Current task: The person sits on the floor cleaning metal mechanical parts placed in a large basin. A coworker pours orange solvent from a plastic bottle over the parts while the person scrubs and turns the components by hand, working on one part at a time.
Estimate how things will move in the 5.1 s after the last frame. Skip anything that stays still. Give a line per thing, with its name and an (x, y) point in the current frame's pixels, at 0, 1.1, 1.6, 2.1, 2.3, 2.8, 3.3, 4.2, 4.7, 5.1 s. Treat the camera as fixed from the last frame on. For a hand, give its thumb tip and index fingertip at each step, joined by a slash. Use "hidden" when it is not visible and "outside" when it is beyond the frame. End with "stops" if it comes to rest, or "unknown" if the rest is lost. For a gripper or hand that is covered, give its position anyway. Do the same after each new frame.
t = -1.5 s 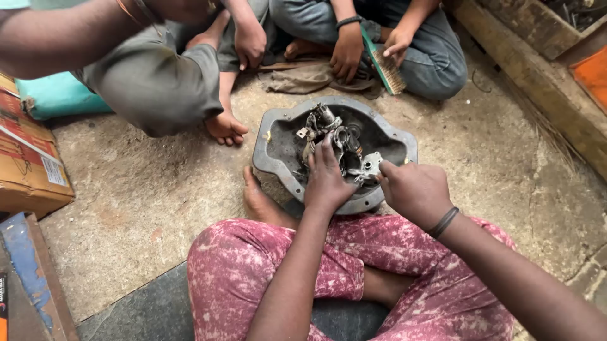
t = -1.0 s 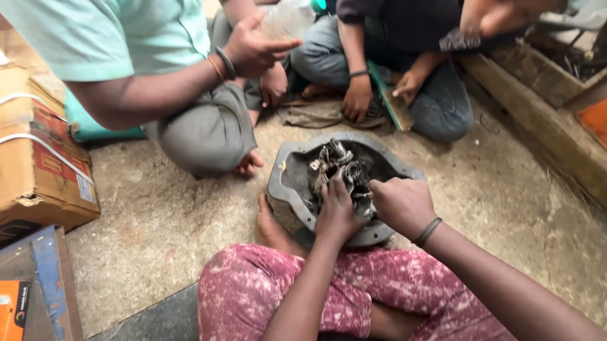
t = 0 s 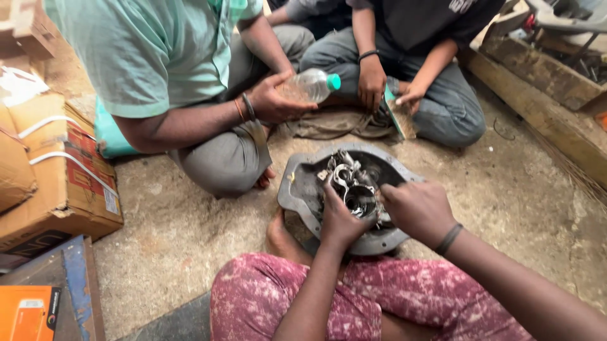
toothbrush: (375, 200) (367, 208) (377, 205) (372, 214) (382, 202) (411, 182) (396, 215) (400, 221) stops
plastic solvent bottle with green cap: (303, 88) (303, 88) (303, 88) (303, 88) (303, 88) (303, 88) (303, 88) (286, 110) (386, 135) (472, 171)
left hand: (379, 213)/(329, 175) (374, 211)/(322, 181) (378, 215)/(330, 174) (379, 215)/(330, 172) (371, 214)/(335, 174) (378, 220)/(332, 175) (332, 211)/(362, 189) (367, 209)/(320, 179) (371, 219)/(331, 172) (377, 229)/(340, 175)
right hand: (381, 198)/(392, 203) (379, 209)/(383, 216) (379, 205)/(387, 215) (374, 215)/(385, 224) (397, 208)/(402, 213) (429, 193)/(429, 198) (394, 222)/(394, 216) (282, 103)/(286, 105) (418, 133)/(377, 140) (451, 171)/(443, 167)

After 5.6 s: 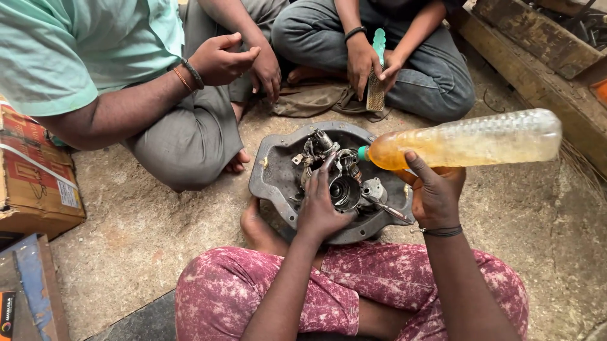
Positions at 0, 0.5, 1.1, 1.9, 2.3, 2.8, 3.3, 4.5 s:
plastic solvent bottle with green cap: (465, 142) (476, 133) (483, 123) (479, 119) (502, 122) (514, 129) (510, 138) (465, 157)
left hand: (355, 215)/(324, 158) (352, 215)/(330, 160) (351, 215)/(337, 160) (349, 213)/(329, 156) (351, 215)/(322, 161) (356, 215)/(319, 160) (363, 211)/(312, 154) (367, 215)/(311, 165)
right hand: (409, 153)/(420, 139) (418, 149)/(433, 131) (414, 152)/(434, 129) (401, 157)/(424, 131) (410, 152)/(427, 134) (425, 170)/(443, 158) (423, 162)/(439, 139) (377, 180)/(407, 151)

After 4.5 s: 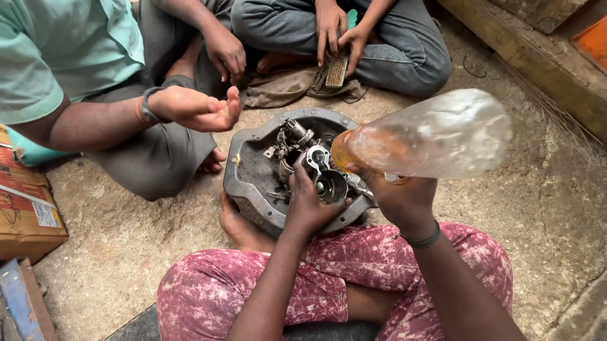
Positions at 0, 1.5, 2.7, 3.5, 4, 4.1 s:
silver metal motor housing: (327, 180) (314, 185) (306, 168) stops
plastic solvent bottle with green cap: (425, 138) (415, 151) (438, 149) (449, 172) (432, 180) (437, 180)
left hand: (352, 203)/(291, 158) (300, 173)/(309, 146) (281, 161)/(281, 158) (287, 159)/(287, 156) (296, 169)/(287, 155) (297, 164)/(289, 154)
right hand: (350, 168)/(377, 136) (343, 190)/(354, 148) (351, 181)/(371, 142) (353, 196)/(358, 171) (388, 179)/(365, 152) (380, 183)/(365, 153)

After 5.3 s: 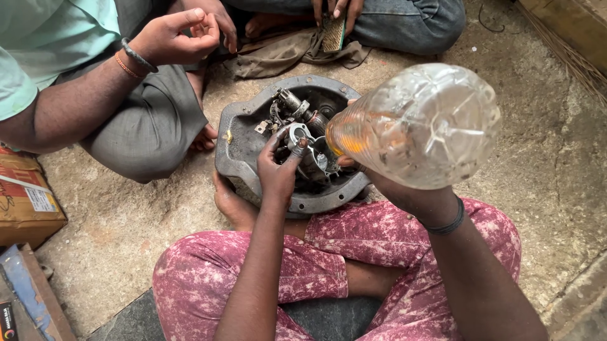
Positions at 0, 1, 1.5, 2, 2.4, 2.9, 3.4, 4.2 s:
plastic solvent bottle with green cap: (410, 129) (396, 113) (400, 119) (404, 114) (406, 119) (397, 123) (396, 122) (452, 115)
left hand: (305, 142)/(291, 131) (296, 142)/(288, 120) (294, 141)/(280, 118) (291, 142)/(280, 118) (290, 146)/(279, 119) (286, 146)/(275, 120) (288, 146)/(277, 120) (284, 142)/(277, 138)
right hand: (349, 165)/(353, 137) (346, 167)/(360, 128) (346, 178)/(366, 123) (343, 182)/(350, 146) (337, 188)/(350, 138) (334, 192)/(342, 152) (334, 190)/(344, 151) (359, 163)/(387, 113)

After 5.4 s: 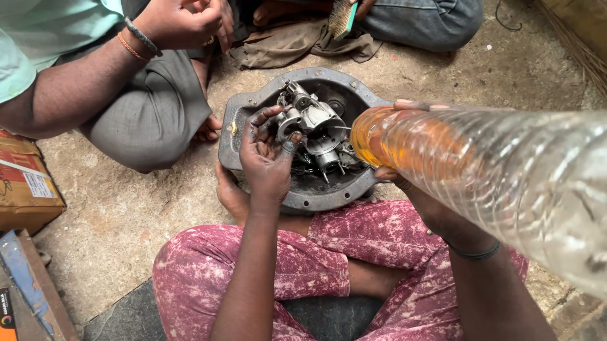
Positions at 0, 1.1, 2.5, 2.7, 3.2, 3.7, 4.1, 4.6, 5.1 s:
silver metal motor housing: (315, 125) (319, 126) (326, 137) (325, 140) stops
plastic solvent bottle with green cap: (488, 170) (474, 169) (496, 111) (482, 120) (473, 140) (474, 133) (474, 126) (469, 124) (476, 112)
left hand: (298, 135)/(275, 111) (304, 135)/(280, 116) (317, 167)/(318, 143) (318, 163)/(328, 146) (325, 163)/(323, 151) (355, 183)/(336, 155) (347, 184)/(340, 154) (346, 181)/(344, 156) (344, 180)/(342, 155)
right hand: (377, 169)/(405, 119) (367, 173)/(398, 120) (411, 150)/(453, 98) (397, 160)/(436, 107) (386, 170)/(413, 119) (385, 161)/(428, 96) (383, 149)/(415, 97) (377, 173)/(397, 116) (388, 148)/(415, 100)

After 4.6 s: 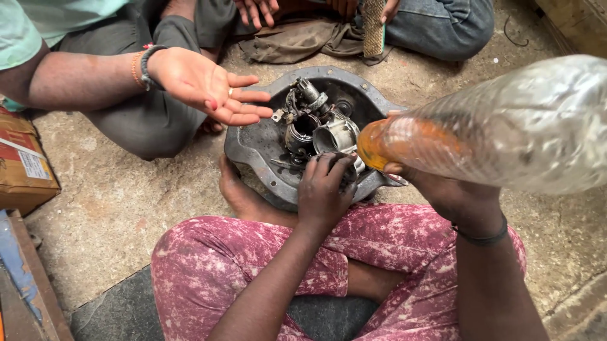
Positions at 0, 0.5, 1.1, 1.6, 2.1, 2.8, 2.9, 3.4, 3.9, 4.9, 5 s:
silver metal motor housing: (336, 142) (337, 142) (340, 136) (334, 122) (331, 122) (331, 126) (332, 127) (339, 128) (339, 124) (333, 122) (333, 120)
plastic solvent bottle with green cap: (488, 131) (495, 120) (512, 106) (515, 118) (518, 128) (519, 116) (520, 115) (548, 107) (536, 112) (529, 112) (532, 113)
left hand: (352, 182)/(352, 156) (350, 181)/(351, 156) (327, 175)/(326, 145) (308, 169)/(332, 139) (304, 167)/(299, 125) (308, 143)/(300, 118) (309, 141)/(303, 119) (313, 144)/(310, 119) (313, 143)/(311, 117) (307, 144)/(302, 115) (310, 141)/(304, 114)
right hand: (390, 174)/(416, 118) (403, 150)/(434, 104) (445, 138)/(513, 89) (445, 143)/(523, 96) (452, 150)/(551, 101) (452, 140)/(541, 103) (452, 140)/(545, 99) (446, 138)/(518, 89) (420, 146)/(463, 108) (458, 140)/(544, 98) (455, 142)/(543, 94)

